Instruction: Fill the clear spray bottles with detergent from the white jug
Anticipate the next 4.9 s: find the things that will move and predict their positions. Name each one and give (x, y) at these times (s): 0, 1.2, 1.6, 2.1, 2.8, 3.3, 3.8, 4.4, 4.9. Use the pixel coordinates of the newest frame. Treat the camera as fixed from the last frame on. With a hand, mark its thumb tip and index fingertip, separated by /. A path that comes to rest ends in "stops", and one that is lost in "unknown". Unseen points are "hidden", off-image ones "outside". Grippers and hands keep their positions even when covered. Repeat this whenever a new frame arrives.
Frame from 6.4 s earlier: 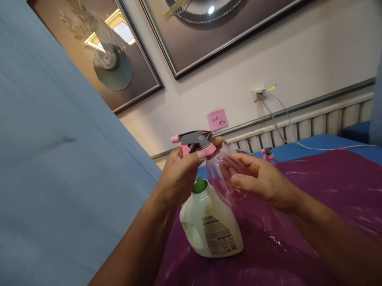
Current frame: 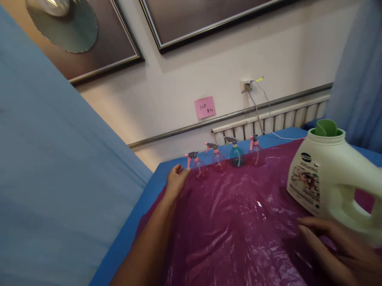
clear pink spray bottle: (200, 169) (231, 202) (230, 201) (230, 201) (230, 201) (230, 201) (231, 197) stops
pink and grey spray head with tube: (193, 156) (222, 180) stops
left hand: (189, 166)/(182, 163) (230, 190)/(226, 178) (225, 214)/(226, 212) (213, 195)/(226, 227) (213, 192)/(223, 223) (203, 197)/(211, 225) (224, 192)/(217, 173) (228, 185)/(225, 175) (228, 185)/(219, 170)
right hand: (300, 234)/(299, 226) (283, 235)/(281, 234) (250, 219)/(246, 208) (236, 192)/(249, 212) (247, 185)/(255, 212) (253, 183)/(250, 204) (229, 207)/(228, 182) stops

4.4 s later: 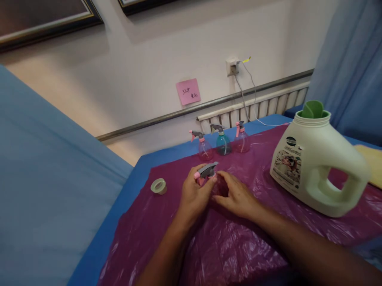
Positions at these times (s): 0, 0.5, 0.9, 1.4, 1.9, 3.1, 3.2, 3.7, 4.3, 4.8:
pink and grey spray head with tube: (207, 172) (207, 171) (208, 170) (209, 169) (209, 170) (134, 197) (140, 206) (167, 228) (159, 246) (159, 229)
left hand: (214, 177)/(211, 166) (214, 177)/(204, 162) (216, 176)/(205, 160) (217, 175)/(206, 159) (216, 174)/(208, 158) (145, 188)/(130, 181) (153, 198)/(139, 190) (163, 238)/(175, 229) (149, 258)/(172, 234) (149, 254)/(169, 237)

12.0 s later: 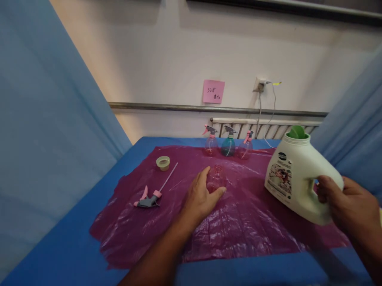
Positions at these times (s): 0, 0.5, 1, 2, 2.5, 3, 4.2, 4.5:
clear pink spray bottle: (217, 181) (220, 180) (219, 180) (218, 179) (218, 179) (218, 180) (217, 180) (224, 178)
white detergent jug: (300, 178) (288, 179) (280, 178) (281, 174) (282, 173) (282, 172) (282, 170) (288, 171)
left hand: (221, 188)/(209, 167) (226, 188)/(214, 168) (225, 189)/(213, 169) (222, 186)/(212, 170) (223, 187)/(214, 170) (223, 188)/(214, 171) (220, 185)/(209, 168) (213, 173)/(201, 161)
right hand: (319, 178)/(323, 194) (290, 172)/(295, 173) (276, 173)/(288, 173) (273, 168)/(287, 165) (273, 168)/(284, 164) (271, 167)/(286, 162) (280, 160)/(288, 161) (295, 160)/(301, 164)

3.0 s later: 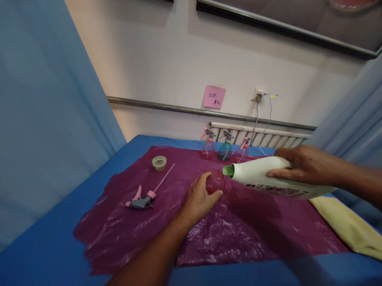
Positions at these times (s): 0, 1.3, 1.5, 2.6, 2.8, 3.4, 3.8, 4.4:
clear pink spray bottle: (215, 183) (215, 183) (223, 181) (223, 181) (223, 181) (223, 181) (223, 181) (214, 184)
white detergent jug: (278, 178) (278, 176) (283, 178) (302, 189) (304, 189) (309, 193) (307, 192) (290, 186)
translucent jug cap: (159, 163) (159, 163) (159, 163) (166, 153) (220, 151) (239, 190) (234, 191) (234, 191)
left hand: (219, 192)/(212, 174) (217, 188)/(206, 171) (211, 176)/(200, 163) (172, 151)/(168, 148) (222, 155)/(220, 143) (243, 193)/(240, 191) (228, 162)/(221, 145) (217, 192)/(207, 173)
right hand: (268, 173)/(281, 169) (277, 167)/(284, 168) (290, 167)/(294, 172) (318, 182)/(320, 192) (322, 184)/(325, 197) (329, 190)/(330, 204) (329, 187)/(333, 207) (290, 172)/(293, 176)

